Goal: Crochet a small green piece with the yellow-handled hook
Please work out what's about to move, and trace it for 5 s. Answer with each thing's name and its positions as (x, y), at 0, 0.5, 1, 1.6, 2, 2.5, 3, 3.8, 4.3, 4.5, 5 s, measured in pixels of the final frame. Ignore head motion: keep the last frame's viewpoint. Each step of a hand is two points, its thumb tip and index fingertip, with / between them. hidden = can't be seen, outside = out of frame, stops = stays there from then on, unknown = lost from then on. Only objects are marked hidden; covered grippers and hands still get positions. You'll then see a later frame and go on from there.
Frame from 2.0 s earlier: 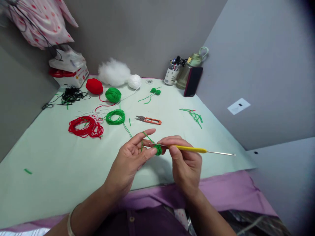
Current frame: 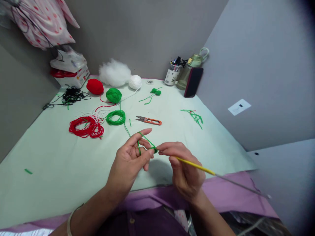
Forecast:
yellow-handled crochet hook: (195, 166) (197, 151) (189, 162) (188, 143) (195, 166) (198, 156) (178, 175) (189, 148) (186, 148) (188, 146) (193, 147)
left hand: (156, 152)/(150, 130) (157, 145)/(154, 131) (158, 144)/(159, 135) (159, 148)/(157, 138) (155, 148)/(155, 136) (156, 143)/(156, 132) (162, 145)/(161, 136) (162, 148)/(155, 129) (161, 151)/(159, 139) (159, 149)/(157, 137) (155, 147)/(155, 137)
right hand: (170, 157)/(160, 157) (176, 148)/(166, 149) (168, 151)/(162, 147) (177, 141)/(168, 145) (169, 156)/(160, 155) (174, 149)/(166, 146) (160, 154)/(154, 147) (170, 145)/(162, 146) (169, 146)/(163, 147) (171, 145)/(165, 145) (177, 145)/(167, 146)

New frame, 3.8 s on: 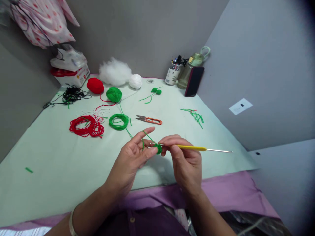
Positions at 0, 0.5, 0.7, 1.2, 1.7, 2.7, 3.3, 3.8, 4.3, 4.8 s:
yellow-handled crochet hook: (190, 147) (187, 147) (189, 145) (194, 146) (191, 171) (181, 171) (185, 147) (186, 140) (186, 145) (185, 146)
small green crochet piece: (158, 149) (159, 152) (158, 149) (156, 150) (155, 148) hidden (156, 149) (153, 153) (154, 149) (156, 149)
left hand: (162, 148)/(155, 128) (162, 150)/(160, 138) (160, 148)/(158, 136) (156, 146)/(155, 137) (157, 149)/(156, 138) (162, 144)/(157, 131) (160, 146)/(158, 136) (158, 152)/(162, 137) (160, 148)/(156, 135) (160, 148)/(155, 132)
right hand: (171, 144)/(163, 145) (170, 145)/(163, 147) (172, 144)/(166, 144) (178, 144)/(168, 145) (167, 157)/(157, 154) (160, 152)/(152, 147) (167, 145)/(160, 144) (176, 138)/(170, 144) (170, 144)/(162, 143) (170, 145)/(164, 145)

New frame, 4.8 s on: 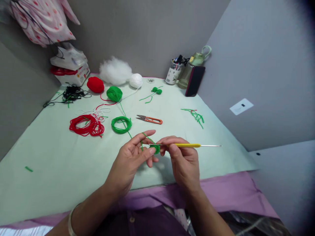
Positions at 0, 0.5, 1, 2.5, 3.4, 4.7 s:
yellow-handled crochet hook: (186, 146) (190, 141) (183, 181) (190, 141) (180, 170) (187, 189)
small green crochet piece: (156, 149) (156, 150) (155, 149) (156, 152) (161, 154) (155, 149)
left hand: (160, 147)/(155, 131) (157, 146)/(157, 138) (157, 147)/(155, 135) (158, 146)/(158, 136) (166, 150)/(159, 133) (155, 150)/(153, 135)
right hand: (170, 144)/(163, 144) (178, 141)/(169, 145) (162, 158)/(152, 153) (178, 141)/(168, 145) (163, 150)/(156, 145) (163, 160)/(155, 157)

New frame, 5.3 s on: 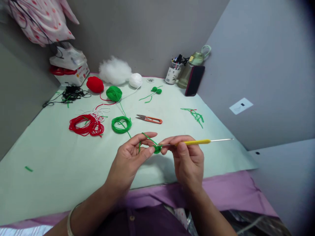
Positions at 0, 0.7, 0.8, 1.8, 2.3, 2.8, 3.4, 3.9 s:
yellow-handled crochet hook: (194, 142) (196, 148) (196, 150) (171, 184) (193, 158) (188, 151) (188, 157) (190, 147)
small green crochet piece: (157, 149) (154, 147) (154, 147) (153, 142) (150, 151) (156, 152) (157, 149) (155, 152)
left hand: (157, 145)/(157, 135) (153, 145)/(154, 138) (153, 145)/(154, 138) (154, 142)/(150, 130) (155, 145)/(152, 127) (159, 147)/(157, 134) (163, 151)/(152, 125) (159, 149)/(158, 137)
right hand: (179, 140)/(171, 143) (175, 145)/(166, 145) (174, 146)/(166, 146) (159, 156)/(149, 151) (170, 152)/(162, 150) (167, 146)/(161, 146) (163, 151)/(156, 148) (173, 144)/(165, 145)

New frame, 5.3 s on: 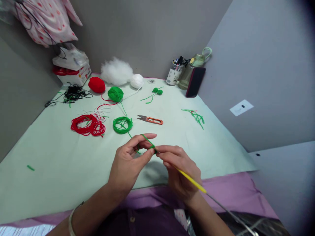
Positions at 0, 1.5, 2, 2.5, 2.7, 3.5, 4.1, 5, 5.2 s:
yellow-handled crochet hook: (191, 180) (184, 140) (186, 159) (179, 172) (200, 145) (195, 151) (183, 172) (187, 142) (187, 140)
small green crochet piece: (155, 150) (155, 157) (158, 152) (157, 154) (148, 145) (153, 149) (157, 155) (156, 148) (156, 149)
left hand: (156, 148)/(155, 137) (163, 160)/(166, 140) (162, 148)/(156, 130) (162, 144)/(160, 132) (152, 139)/(151, 129) (157, 143)/(156, 142) (160, 146)/(160, 137) (159, 144)/(159, 138) (158, 143)/(160, 137)
right hand: (165, 162)/(156, 159) (179, 139)/(173, 146) (162, 152)/(156, 147) (165, 148)/(158, 145) (181, 141)/(175, 142) (176, 146)/(169, 146) (164, 154)/(158, 147) (175, 141)/(167, 143) (177, 139)/(169, 143)

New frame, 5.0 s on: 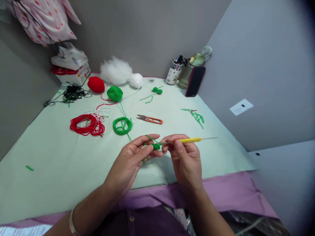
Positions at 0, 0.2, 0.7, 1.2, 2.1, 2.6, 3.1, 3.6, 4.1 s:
yellow-handled crochet hook: (188, 140) (187, 138) (198, 152) (199, 157) (170, 183) (192, 147) (190, 151) (188, 167) (196, 166)
left hand: (159, 143)/(159, 136) (157, 142)/(160, 136) (153, 142)/(158, 137) (153, 141)/(157, 137) (162, 146)/(157, 131) (157, 147)/(157, 135) (160, 145)/(158, 134) (161, 145)/(158, 134) (157, 142)/(155, 133)
right hand: (175, 139)/(167, 141) (177, 138)/(169, 142) (175, 149)/(166, 148) (173, 153)/(165, 150) (157, 158)/(150, 154) (175, 145)/(167, 147) (170, 147)/(163, 146) (166, 152)/(158, 150) (172, 153)/(163, 149)

